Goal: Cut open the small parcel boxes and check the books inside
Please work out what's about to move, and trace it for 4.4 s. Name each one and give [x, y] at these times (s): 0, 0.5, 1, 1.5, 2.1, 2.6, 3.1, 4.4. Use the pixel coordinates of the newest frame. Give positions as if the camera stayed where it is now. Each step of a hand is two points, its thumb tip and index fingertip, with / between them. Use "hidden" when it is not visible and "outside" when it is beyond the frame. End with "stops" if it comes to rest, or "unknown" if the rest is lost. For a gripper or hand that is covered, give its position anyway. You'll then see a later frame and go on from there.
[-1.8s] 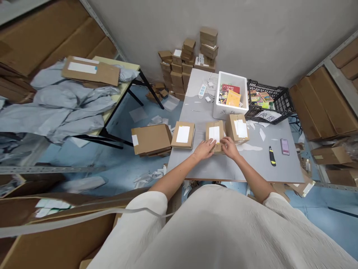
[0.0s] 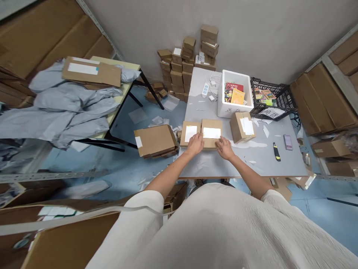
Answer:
taped cardboard parcel box with white labels: [243, 127] [245, 125] [243, 124] [237, 132] [232, 132] [236, 134] [258, 142] [258, 146]
left hand: [202, 141]/[204, 134] [236, 141]/[240, 134] [239, 142]/[232, 131] [225, 142]/[224, 134] [223, 146]/[224, 137] [226, 148]/[229, 141] [247, 151]/[250, 145] [246, 150]/[243, 143]
right hand: [219, 148]/[215, 143] [246, 141]/[245, 134] [243, 143]/[240, 133] [242, 143]/[241, 135] [235, 148]/[236, 138] [238, 149]/[240, 140] [260, 152]/[260, 145] [265, 149]/[263, 145]

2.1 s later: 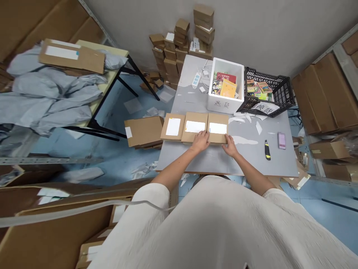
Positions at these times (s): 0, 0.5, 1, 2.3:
taped cardboard parcel box with white labels: [218, 129] [221, 130] [244, 139] [243, 144]
left hand: [208, 142]/[210, 133] [211, 144]/[215, 137] [233, 149]/[237, 143] [232, 148]/[231, 141]
right hand: [222, 145]/[225, 134] [225, 146]/[229, 137] [248, 151]/[250, 143] [255, 148]/[254, 143]

